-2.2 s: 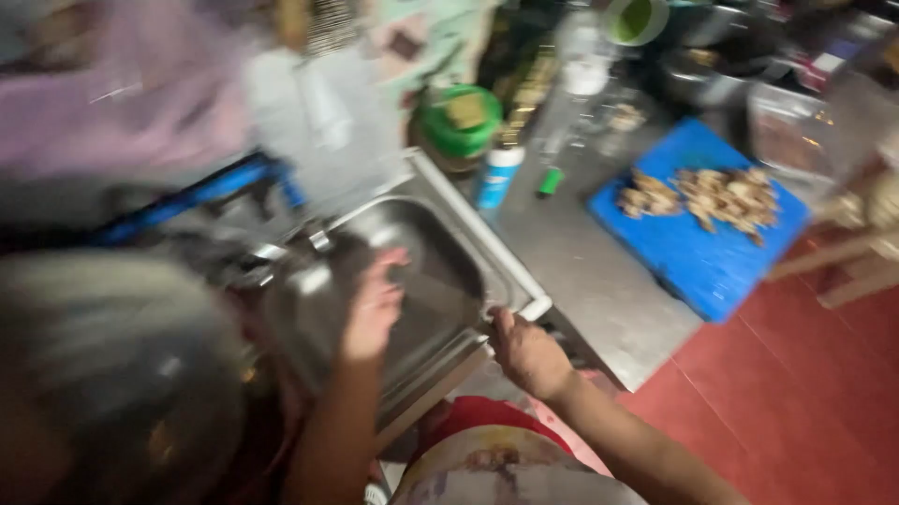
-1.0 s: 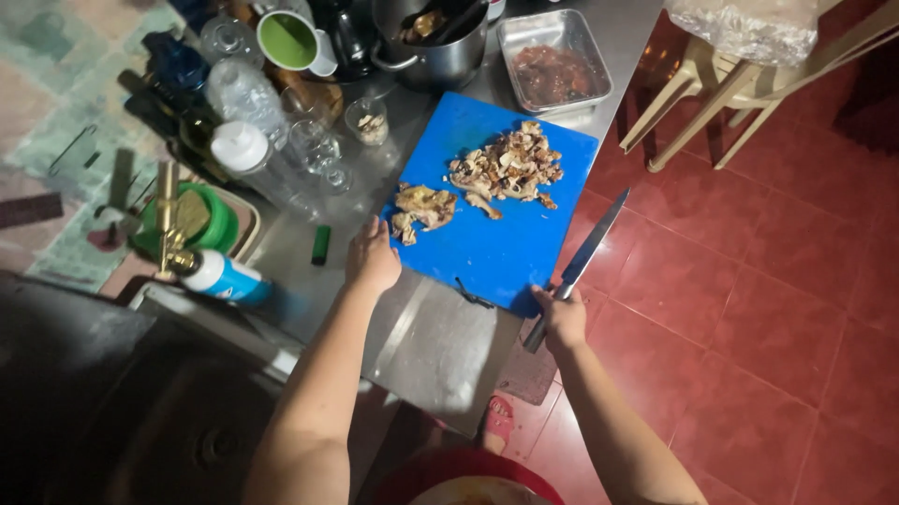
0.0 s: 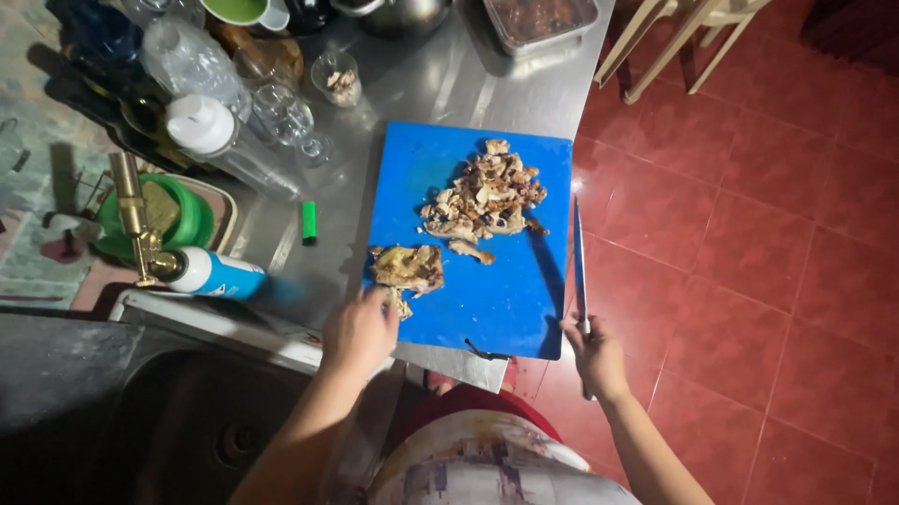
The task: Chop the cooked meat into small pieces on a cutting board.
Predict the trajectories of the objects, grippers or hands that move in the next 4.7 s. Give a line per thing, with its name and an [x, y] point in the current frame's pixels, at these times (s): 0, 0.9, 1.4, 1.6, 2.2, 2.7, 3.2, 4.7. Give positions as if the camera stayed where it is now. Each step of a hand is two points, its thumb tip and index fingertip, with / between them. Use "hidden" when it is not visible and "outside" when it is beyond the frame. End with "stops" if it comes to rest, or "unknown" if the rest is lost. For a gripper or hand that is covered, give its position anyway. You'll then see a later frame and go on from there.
kitchen knife: [580, 288] [566, 329] [562, 326] [561, 320] [546, 316] [543, 315] [539, 307] [530, 304]
strip of cooked meat: [471, 251] [518, 269] [527, 280] [531, 277] [537, 268] [533, 266] [531, 273] [517, 268]
left hand: [394, 307]/[386, 305] [483, 271]/[483, 253] [476, 275]/[483, 266] [494, 281]/[494, 258] [516, 283]/[517, 277] [514, 279]/[515, 278] [513, 276]/[514, 273] [507, 283]/[508, 276]
right hand: [557, 322]/[572, 329] [585, 371]/[577, 354] [574, 367]/[575, 338] [575, 358]/[574, 331] [564, 370]/[550, 312] [556, 365]/[546, 307] [552, 357]/[543, 295] [540, 347]/[531, 290]

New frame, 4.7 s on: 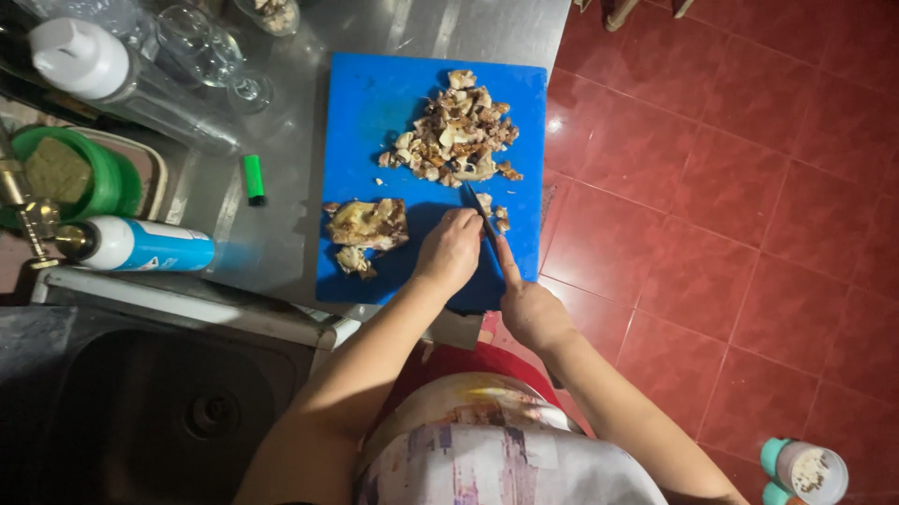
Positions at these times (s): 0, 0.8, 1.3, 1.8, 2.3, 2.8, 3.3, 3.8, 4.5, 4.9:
kitchen knife: [503, 255] [487, 250] [495, 263] [490, 263] [479, 255] [484, 262] [492, 263] [493, 270] [480, 255] [495, 266]
strip of cooked meat: [483, 220] [469, 228] [463, 235] [462, 233] [459, 229] [462, 233] [460, 235] [458, 233] [460, 225] [461, 225]
left hand: [479, 233]/[479, 225] [461, 241]/[465, 223] [472, 248]/[462, 211] [455, 238]/[456, 230] [455, 237]/[456, 228] [460, 238]/[459, 232] [462, 245]/[453, 226] [456, 247]/[454, 224] [454, 237]/[455, 229] [456, 238]/[456, 228]
right hand: [514, 300]/[504, 241] [501, 295]/[486, 234] [510, 306]/[500, 253] [511, 307]/[488, 248] [491, 301]/[478, 241] [494, 307]/[481, 248] [509, 300]/[498, 251] [512, 311]/[517, 303] [505, 298]/[503, 280] [509, 296]/[518, 293]

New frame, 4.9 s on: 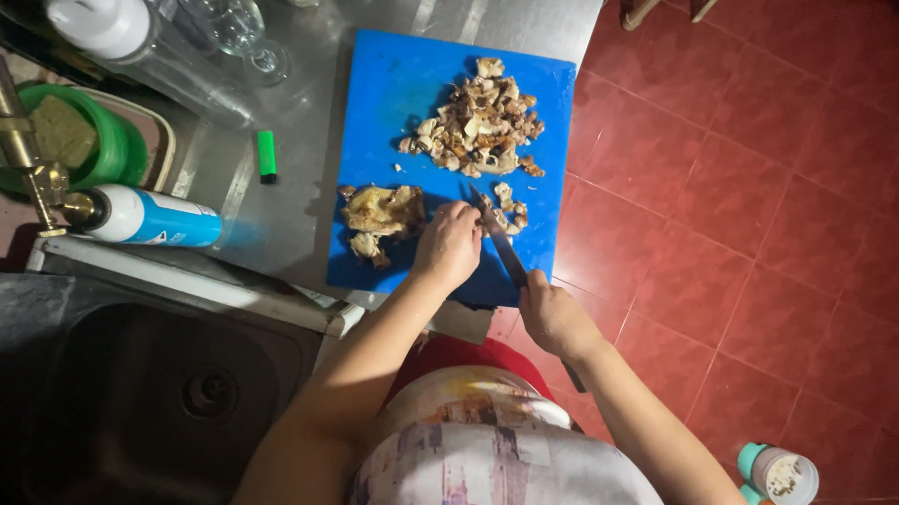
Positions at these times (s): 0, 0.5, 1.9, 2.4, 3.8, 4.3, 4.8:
kitchen knife: [511, 264] [521, 272] [520, 294] [518, 294] [518, 292] [516, 287] [517, 283]
strip of cooked meat: [482, 220] [493, 216] [474, 222] [464, 222] [465, 244] [466, 239] [465, 230]
left hand: [476, 233]/[476, 223] [486, 224]/[481, 220] [472, 233]/[473, 223] [471, 231]/[468, 222] [466, 258]/[459, 249] [466, 252]/[461, 245] [463, 245]/[459, 242]
right hand: [524, 295]/[533, 293] [537, 307]/[542, 304] [534, 331]/[540, 325] [532, 330]/[536, 324] [543, 329]/[546, 314] [558, 320]/[543, 289] [547, 308]/[540, 280]

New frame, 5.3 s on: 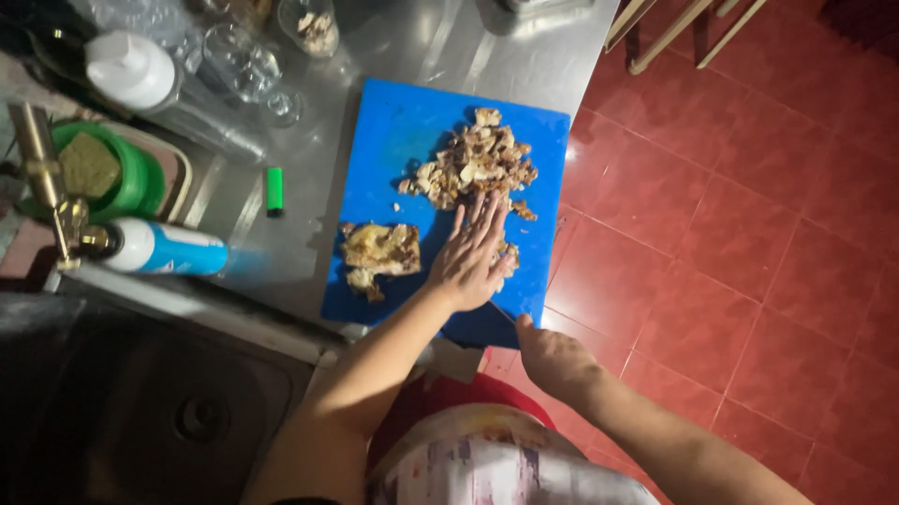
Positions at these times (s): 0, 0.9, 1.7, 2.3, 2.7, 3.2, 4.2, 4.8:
kitchen knife: [506, 314] [507, 322] [531, 328] [506, 315] [504, 312] [499, 299] [537, 307] [535, 296]
left hand: [512, 257]/[506, 204] [487, 256]/[473, 214] [470, 208]/[480, 200] [465, 260]/[468, 252] [466, 251]/[468, 247] [465, 242]/[464, 242] [492, 192]/[500, 186] [504, 202]/[507, 195]
right hand: [538, 344]/[527, 320] [522, 347]/[528, 342] [541, 370]/[547, 361] [524, 356]/[525, 339] [516, 346]/[520, 332] [510, 336]/[515, 325] [530, 333]/[530, 336] [535, 319]/[537, 322]

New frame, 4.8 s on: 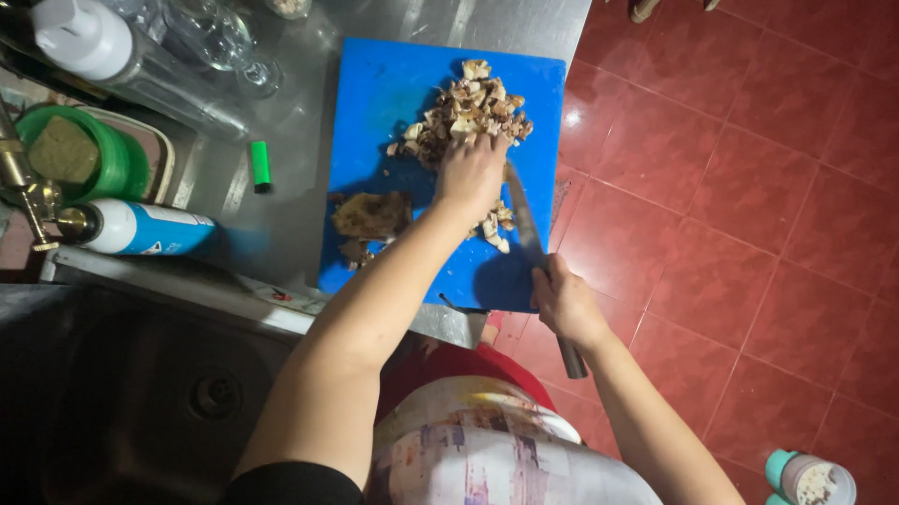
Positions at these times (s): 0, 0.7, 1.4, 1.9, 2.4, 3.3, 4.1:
kitchen knife: [534, 252] [558, 207] [538, 221] [537, 277] [519, 260] [514, 283] [522, 276]
left hand: [496, 155]/[498, 147] [452, 123]/[452, 108] [479, 235]/[490, 208] [479, 238]/[475, 234] [487, 243]/[477, 212] [450, 222]/[456, 205] [475, 232]/[471, 216]
right hand: [535, 275]/[537, 280] [577, 212]/[571, 204] [565, 257]/[563, 249] [561, 308]/[563, 295] [537, 289]/[541, 277] [532, 314]/[538, 304] [541, 308]/[546, 296]

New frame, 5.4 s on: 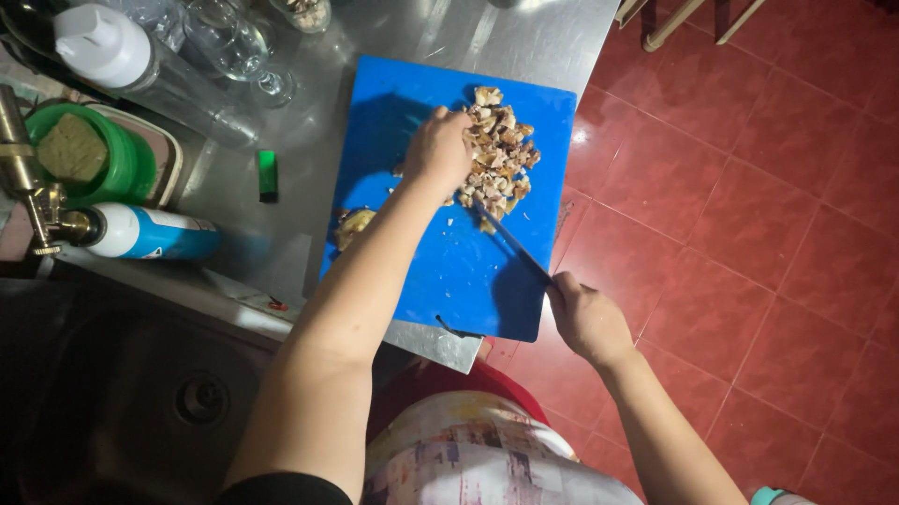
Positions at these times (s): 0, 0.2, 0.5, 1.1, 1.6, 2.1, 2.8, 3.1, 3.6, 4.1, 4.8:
kitchen knife: [535, 267] [530, 270] [541, 284] [542, 286] [548, 276] [524, 287] [546, 264] [562, 174] [541, 154] [582, 181] [540, 236]
left hand: [463, 145]/[470, 132] [449, 130]/[458, 122] [455, 124]/[461, 115] [482, 136]/[475, 119] [458, 139]/[474, 123] [461, 161]/[466, 154] [462, 139]/[481, 136] [416, 104]/[431, 90] [431, 177]/[426, 150] [407, 201]/[400, 177] [446, 171]/[452, 159]
right hand: [551, 295]/[557, 293] [543, 303]/[550, 301] [551, 315]/[555, 330] [547, 317]/[553, 327] [553, 302]/[552, 310] [530, 327]/[535, 324] [554, 302]/[549, 290] [575, 212]/[577, 190] [573, 184]/[559, 161] [598, 219]/[596, 196] [553, 283]/[552, 258]

